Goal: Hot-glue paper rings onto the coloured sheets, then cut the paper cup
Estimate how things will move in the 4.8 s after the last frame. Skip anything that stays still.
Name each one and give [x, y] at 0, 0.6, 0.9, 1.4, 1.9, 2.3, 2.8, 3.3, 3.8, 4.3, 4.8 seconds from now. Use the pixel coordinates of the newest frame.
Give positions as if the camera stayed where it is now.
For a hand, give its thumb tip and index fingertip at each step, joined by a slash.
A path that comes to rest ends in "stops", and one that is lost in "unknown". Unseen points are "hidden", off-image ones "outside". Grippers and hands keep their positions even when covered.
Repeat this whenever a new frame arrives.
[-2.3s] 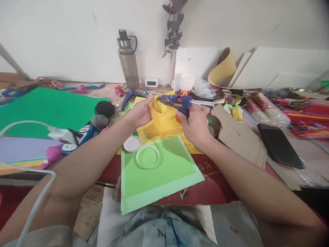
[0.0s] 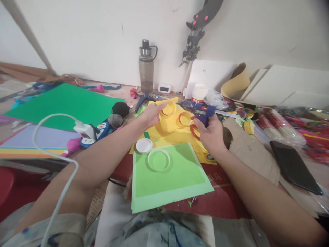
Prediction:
left hand: [168, 103]/[171, 104] [169, 100]/[169, 100] [165, 99]/[166, 100] [162, 101]/[164, 101] [162, 104]/[161, 102] [159, 104]/[158, 103] [163, 110]/[161, 104] [165, 117]/[166, 111] [166, 118]/[169, 112] [158, 98]/[162, 97] [165, 114]/[169, 107]

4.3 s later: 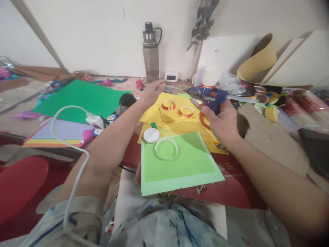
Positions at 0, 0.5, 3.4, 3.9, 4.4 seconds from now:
blue hot glue gun: [211, 97] hidden [218, 94] hidden hidden
yellow paper piece with two rings: [176, 111] [177, 111] [178, 101] stops
white paper ring: [166, 149] [166, 149] [167, 109] [176, 110] [187, 140]
left hand: [164, 86]/[168, 84] [172, 103]/[175, 95] [161, 107]/[158, 109] [171, 109]/[168, 111] [187, 139]/[191, 132]

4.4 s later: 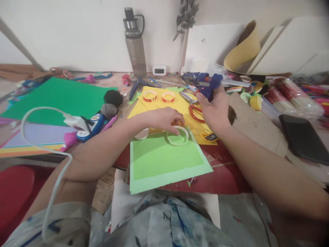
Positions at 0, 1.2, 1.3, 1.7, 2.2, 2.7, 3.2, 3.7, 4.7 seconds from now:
white paper ring: [177, 135] [174, 130] [174, 122] [160, 103] [163, 94] [165, 91] [164, 110] stops
light green paper sheets: [167, 158] [167, 158] [167, 150] [160, 130] stops
left hand: [178, 134]/[182, 127] [172, 127]/[178, 125] [169, 121]/[174, 119] [156, 102]/[157, 99] [162, 101]/[161, 95] [161, 100]/[160, 97] [163, 117]/[163, 113] [162, 117]/[167, 103] [165, 122]/[169, 106]

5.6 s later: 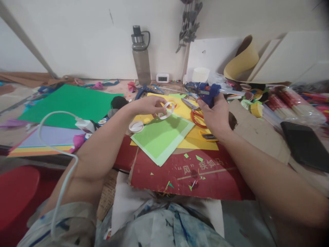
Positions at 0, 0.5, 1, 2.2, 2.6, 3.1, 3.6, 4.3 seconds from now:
white paper ring: [166, 110] [164, 116] [166, 117] [165, 119] [165, 122] [167, 119] [168, 118] [169, 120]
light green paper sheets: [162, 136] [162, 136] [162, 136] [162, 136] [162, 136] [162, 136] [166, 136] [170, 140]
left hand: [168, 112]/[168, 110] [168, 112]/[166, 112] [165, 122]/[167, 112] [164, 123]/[167, 119] [164, 123]/[168, 112] [165, 125]/[167, 113] [166, 128]/[164, 114] [166, 129]/[171, 115]

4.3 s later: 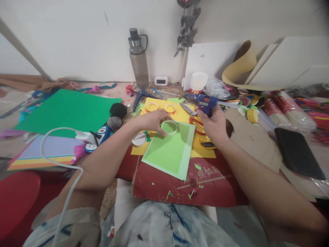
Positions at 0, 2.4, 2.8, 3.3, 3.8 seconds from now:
blue hot glue gun: [206, 104] hidden [199, 108] [198, 108] [195, 108]

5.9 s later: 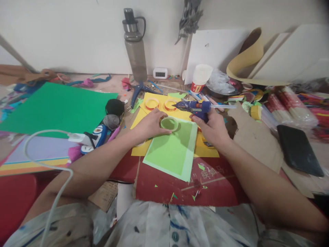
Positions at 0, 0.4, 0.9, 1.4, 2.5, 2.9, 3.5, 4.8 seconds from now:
blue hot glue gun: [196, 108] [201, 106] [195, 109] [188, 114] [190, 114] [191, 115] [188, 116] [188, 117]
left hand: [169, 133]/[167, 120] [169, 131]/[165, 118] [170, 133]/[166, 120] [168, 133]/[167, 118] [169, 135]/[167, 121] [167, 135]/[163, 114] [169, 134]/[170, 107] [169, 134]/[172, 106]
right hand: [191, 116]/[194, 109] [193, 114]/[195, 104] [190, 118]/[193, 109] [188, 123]/[189, 117] [189, 122]/[191, 117] [191, 124]/[193, 120] [188, 125]/[190, 122] [189, 125]/[190, 122]

